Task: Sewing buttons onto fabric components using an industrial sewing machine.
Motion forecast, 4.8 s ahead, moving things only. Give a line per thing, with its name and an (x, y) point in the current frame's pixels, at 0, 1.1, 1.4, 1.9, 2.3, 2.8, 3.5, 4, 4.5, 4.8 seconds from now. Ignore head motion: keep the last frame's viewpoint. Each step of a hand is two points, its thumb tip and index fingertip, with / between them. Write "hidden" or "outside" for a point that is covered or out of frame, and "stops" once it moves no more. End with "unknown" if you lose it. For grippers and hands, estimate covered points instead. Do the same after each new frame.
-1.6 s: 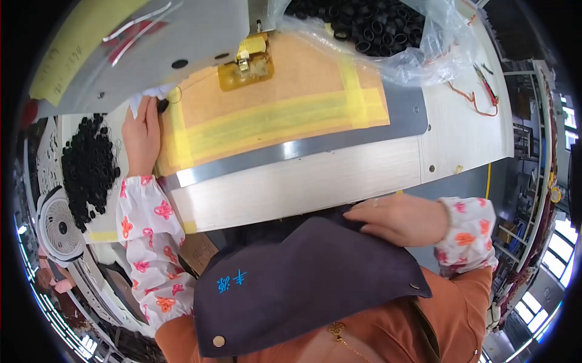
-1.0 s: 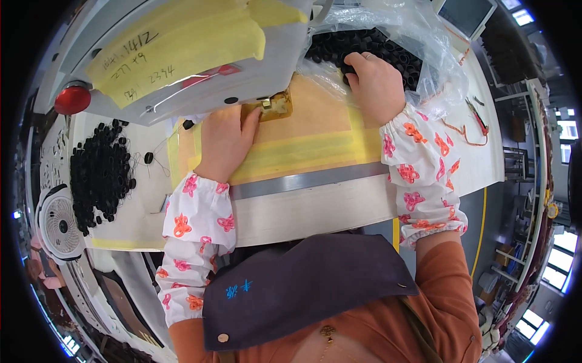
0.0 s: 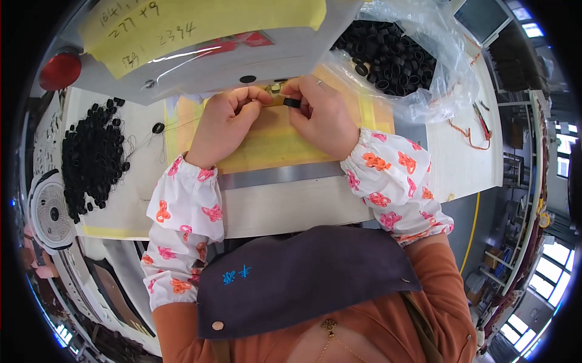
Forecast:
small black fabric loop: (292, 103) (278, 105) (271, 94) (276, 86) (274, 85) (273, 85) (275, 86) (270, 80) (275, 107) (279, 149)
left hand: (260, 102)/(263, 106) (273, 109)/(269, 106) (266, 101)/(262, 94) (269, 91)/(263, 88) (268, 88)/(261, 88) (265, 87)/(258, 88) (263, 90)/(258, 87) (260, 85)/(250, 86) (266, 140)/(273, 129) (261, 105)/(267, 100)
right hand: (295, 110)/(291, 95) (279, 111)/(285, 96) (278, 100)/(283, 90) (286, 88)/(292, 85) (284, 84)/(289, 79) (284, 85)/(291, 82) (285, 85)/(297, 85) (281, 82)/(293, 80) (270, 115)/(277, 111) (278, 150)/(282, 138)

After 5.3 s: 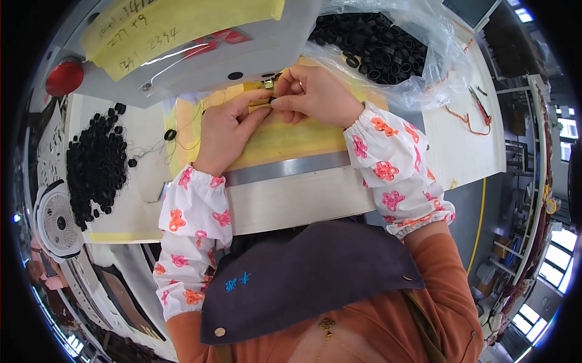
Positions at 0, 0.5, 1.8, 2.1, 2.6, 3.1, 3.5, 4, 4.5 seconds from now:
small black fabric loop: (272, 100) (267, 87) (267, 85) (266, 82) (267, 83) (192, 114) (198, 114) stops
small black fabric loop: hidden hidden hidden hidden hidden (345, 52) (288, 82) (282, 87) (273, 102)
left hand: (264, 110)/(265, 96) (262, 93)/(255, 91) (256, 89)/(250, 93) (256, 86)/(247, 92) (256, 84)/(248, 88) (172, 115)/(174, 120) (255, 91)/(243, 78) (254, 85)/(248, 89) (268, 103)/(265, 100)
right hand: (276, 103)/(280, 97) (276, 90)/(281, 86) (279, 85)/(284, 81) (278, 82)/(282, 78) (281, 82)/(286, 76) (355, 56)/(351, 51) (293, 92)/(298, 85) (279, 99)/(284, 91) (273, 109)/(277, 98)

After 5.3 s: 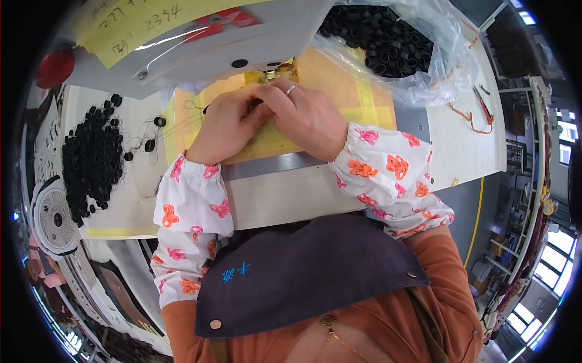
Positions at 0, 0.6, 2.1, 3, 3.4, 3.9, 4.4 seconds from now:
small black fabric loop: (256, 103) (270, 79) (271, 74) (265, 73) (279, 85) (285, 95) (268, 84)
left hand: (273, 108)/(269, 101) (264, 86)/(259, 82) (261, 77)/(254, 77) (251, 76)/(240, 78) (264, 116)/(270, 104) (260, 94)/(259, 87) (263, 91)/(257, 84)
right hand: (279, 114)/(262, 93) (279, 85)/(282, 75) (286, 72)/(292, 70) (276, 74)/(282, 70) (275, 90)/(279, 86) (289, 102)/(286, 95) (278, 82)/(288, 79)

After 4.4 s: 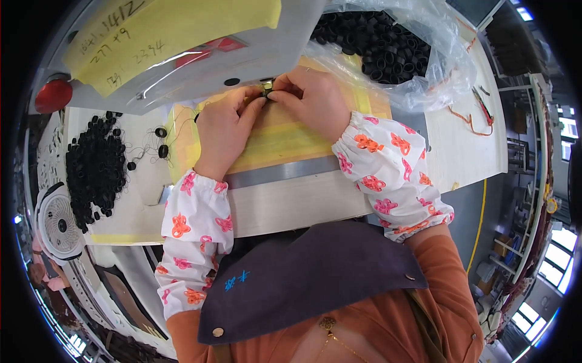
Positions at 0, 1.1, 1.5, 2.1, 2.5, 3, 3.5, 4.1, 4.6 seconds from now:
small black fabric loop: (266, 93) (268, 84) (269, 83) (268, 81) (267, 79) (195, 121) stops
small black fabric loop: hidden hidden hidden hidden hidden hidden (360, 33) (285, 97) (276, 104)
left hand: (261, 100)/(255, 93) (259, 87)/(253, 86) (259, 86)/(253, 86) (259, 84)/(253, 87) (259, 84)/(251, 87) (177, 116)/(176, 116) (257, 91)/(245, 89) (246, 91)/(242, 88) (264, 110)/(261, 105)
right hand: (276, 92)/(286, 89) (281, 83)/(285, 80) (282, 83)/(287, 78) (280, 80)/(287, 78) (277, 80)/(283, 75) (353, 32)/(357, 22) (360, 33)/(358, 18) (287, 99)/(282, 88) (281, 109)/(279, 94)

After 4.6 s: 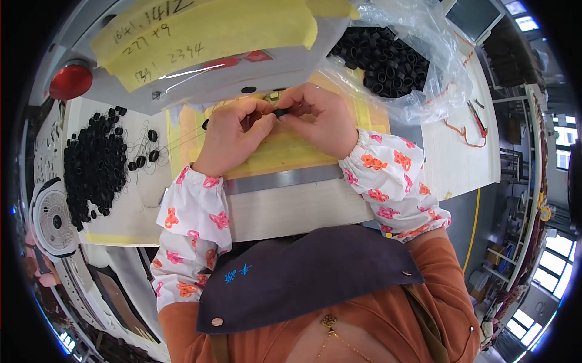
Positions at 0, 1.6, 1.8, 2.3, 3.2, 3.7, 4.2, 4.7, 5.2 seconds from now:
small black fabric loop: (281, 113) (274, 105) (273, 101) (275, 92) (275, 90) (268, 90) (270, 89) (281, 148) (274, 106)
left hand: (269, 118)/(266, 113) (270, 113)/(267, 106) (269, 106)/(265, 99) (267, 95)/(262, 94) (265, 92)/(258, 93) (261, 93)/(252, 95) (260, 103)/(252, 101) (266, 110)/(269, 105) (267, 112)/(266, 104)
right hand: (285, 118)/(284, 103) (284, 112)/(285, 101) (283, 104)/(284, 95) (285, 91)/(287, 86) (284, 89)/(291, 86) (282, 89)/(289, 87) (279, 91)/(290, 89) (279, 151)/(280, 142) (278, 106)/(283, 104)

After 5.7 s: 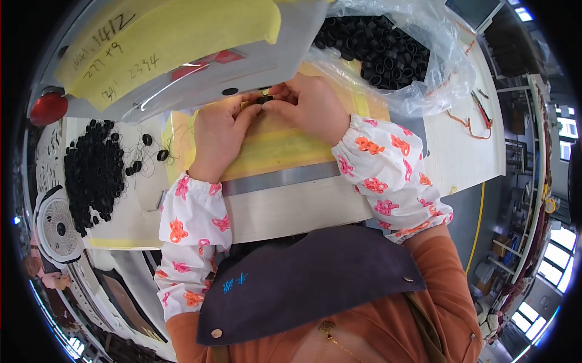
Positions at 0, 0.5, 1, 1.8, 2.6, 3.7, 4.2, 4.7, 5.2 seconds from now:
small black fabric loop: (264, 100) (269, 92) (267, 90) (265, 90) (262, 92) (196, 117) hidden hidden hidden
small black fabric loop: hidden hidden hidden hidden hidden (288, 93) (284, 97) (299, 98) (300, 106)
left hand: (260, 105)/(260, 98) (261, 92)/(253, 97) (255, 93)/(252, 92) (254, 90)/(249, 90) (260, 115)/(248, 121) (257, 94)/(249, 94) (259, 103)/(257, 97) (266, 105)/(265, 96) (267, 111)/(270, 104)
right hand: (270, 102)/(276, 97) (279, 90)/(282, 85) (279, 89)/(283, 87) (277, 90)/(284, 86) (281, 86)/(289, 81) (283, 98)/(290, 86) (287, 96)/(279, 91) (296, 103)/(278, 89) (288, 109)/(281, 89)

